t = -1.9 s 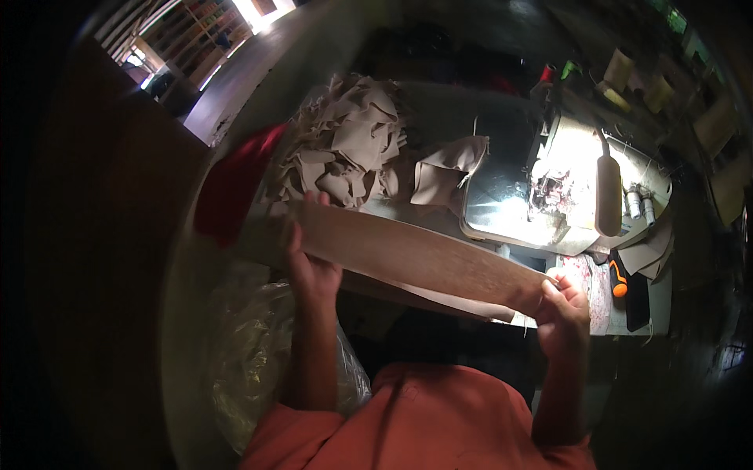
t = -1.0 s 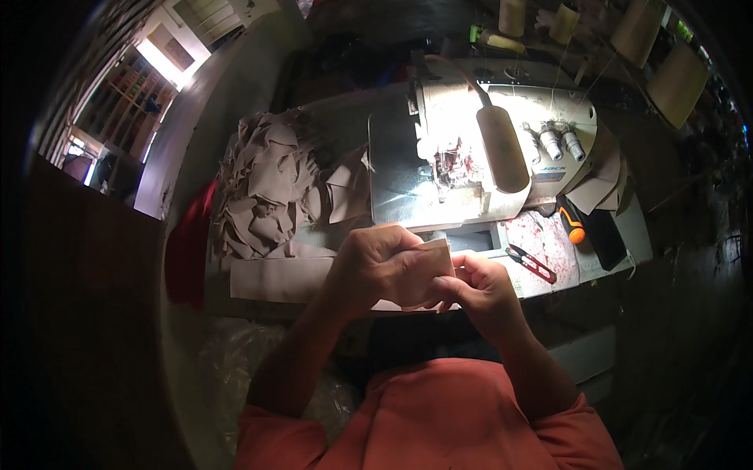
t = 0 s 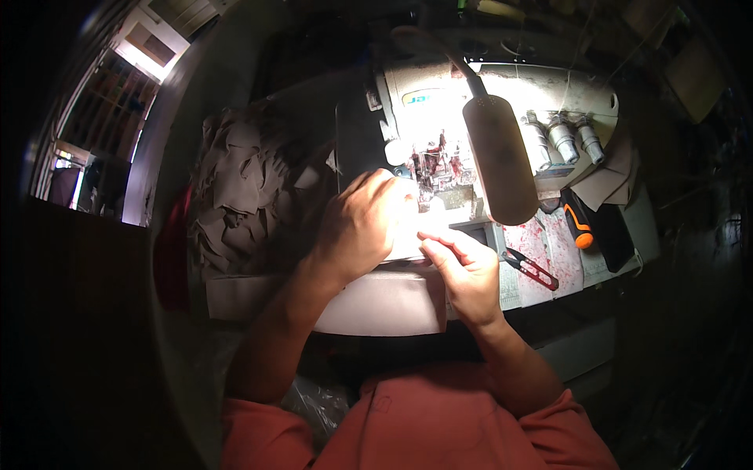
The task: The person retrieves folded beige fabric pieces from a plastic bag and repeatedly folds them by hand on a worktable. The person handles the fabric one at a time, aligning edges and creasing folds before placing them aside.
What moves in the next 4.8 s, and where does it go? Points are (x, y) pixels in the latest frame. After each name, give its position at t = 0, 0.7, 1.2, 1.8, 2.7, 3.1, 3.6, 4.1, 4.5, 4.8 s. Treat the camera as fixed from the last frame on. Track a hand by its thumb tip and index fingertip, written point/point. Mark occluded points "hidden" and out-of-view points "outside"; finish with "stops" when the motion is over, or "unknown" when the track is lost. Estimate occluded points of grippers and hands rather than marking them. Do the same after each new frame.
beige fabric strip: (406, 233) (319, 171) stops
beige fabric strip: (359, 303) (359, 303) (312, 301) (323, 291) (403, 305) (408, 242) (403, 238) (360, 143) (317, 142) (317, 142)
beige fabric strip: hidden hidden hidden hidden (352, 303) (352, 303) (352, 303) (352, 303) (352, 303) (309, 303)
left hand: (402, 206)/(405, 197) (349, 168)/(347, 151) (429, 297)/(428, 288) (191, 291)/(207, 257) (403, 277)/(400, 269) (417, 217)/(421, 207) (400, 209)/(405, 200) (381, 178)/(385, 164) (365, 229)/(367, 207) (422, 301)/(419, 292)
right hand: (428, 247)/(421, 232) (448, 279)/(455, 276) (440, 307)/(453, 282) (456, 280)/(449, 277) (425, 318)/(419, 306) (428, 258)/(433, 246) (426, 247)/(418, 234) (474, 257)/(464, 243) (447, 283)/(455, 281) (442, 305)/(455, 295)

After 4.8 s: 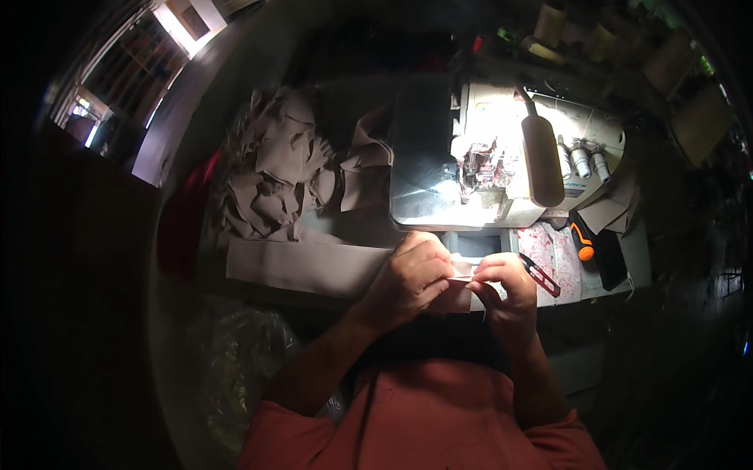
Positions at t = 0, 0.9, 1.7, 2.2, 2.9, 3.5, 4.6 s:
beige fabric strip: (341, 273) (378, 265) (438, 291) (443, 234) (439, 225) (386, 128) (398, 114)
beige fabric strip: hidden (382, 280) (382, 280) (382, 280) (382, 280) (382, 280) (360, 270)
left hand: (447, 284)/(448, 273) (353, 278)/(340, 241) (452, 267)/(447, 263) (453, 209)/(447, 204) (439, 198)/(449, 189) (395, 102)/(402, 90) (295, 273)/(324, 245)
right hand: (466, 288)/(479, 279) (465, 260)/(449, 256) (466, 283)/(458, 279) (463, 245)/(463, 237) (463, 238)/(457, 227) (468, 271)/(474, 262) (475, 271)/(474, 269)

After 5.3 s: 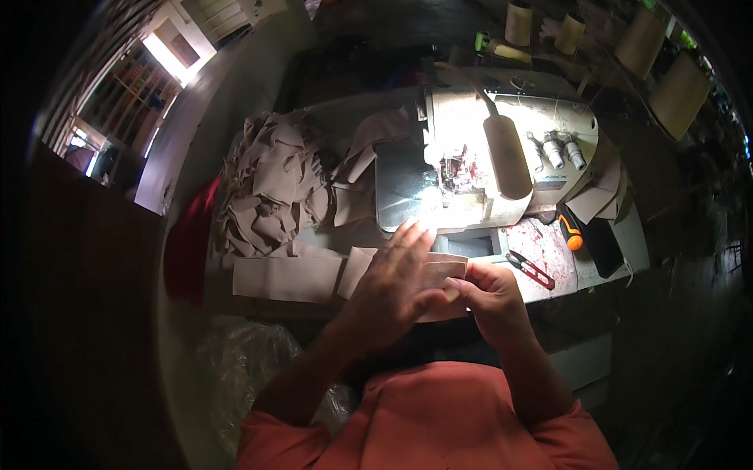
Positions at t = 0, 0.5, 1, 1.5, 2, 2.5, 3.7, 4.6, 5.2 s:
beige fabric strip: (424, 280) (420, 285) (429, 242) (426, 229) (370, 154) (369, 145) (345, 151) hidden hidden
beige fabric strip: (288, 278) (288, 278) (288, 278) (288, 278) (288, 278) (288, 278) (319, 277) (343, 274) (101, 344)
left hand: (451, 308)/(432, 240) (434, 252)/(423, 252) (428, 225)/(437, 215) (422, 201)/(423, 195) (387, 111)/(391, 99) (414, 156)/(415, 145) (424, 278)/(419, 265) (242, 267)/(263, 241) (219, 147)/(270, 55)
right hand: (451, 282)/(439, 276) (448, 289)/(441, 286) (451, 254)/(452, 241) (448, 240)/(445, 228) (455, 272)/(462, 259) (452, 252)/(454, 242) (458, 272)/(464, 267) (466, 264)/(457, 261) (576, 263)/(567, 243)

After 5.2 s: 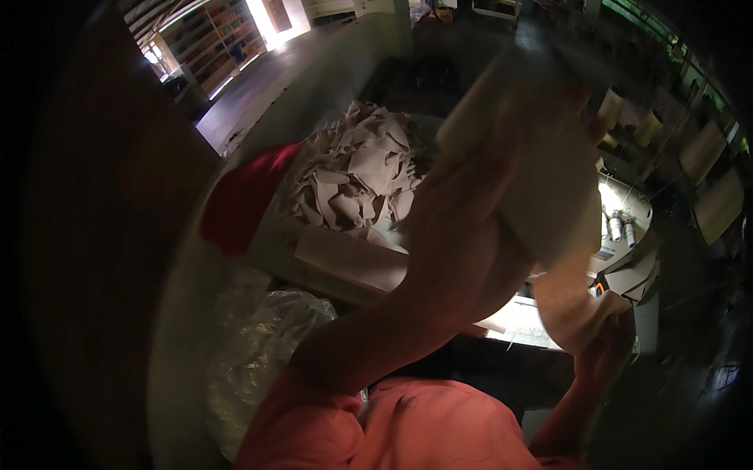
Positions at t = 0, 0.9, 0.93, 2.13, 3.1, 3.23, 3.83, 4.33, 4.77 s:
beige fabric strip: (547, 206) (422, 281) (425, 281) (490, 279) (503, 258) (500, 245) (497, 182) (484, 160) (484, 160)
beige fabric strip: hidden hidden hidden (404, 270) (404, 270) (404, 270) (404, 270) (440, 268) (473, 293)
left hand: (483, 125)/(510, 81) (314, 242)/(331, 223) (309, 232)/(326, 213) (508, 253)/(502, 251) (506, 236)/(512, 231) (504, 258)/(515, 249) (492, 190)/(497, 173) (313, 242)/(322, 225) (447, 286)/(498, 293)
right hand: (614, 316)/(610, 300) (527, 307)/(521, 301) (535, 310)/(529, 305) (512, 288)/(509, 286) (513, 273)/(512, 262) (512, 275)/(511, 263) (515, 306)/(522, 308) (542, 307)/(541, 297) (533, 350)/(528, 337)

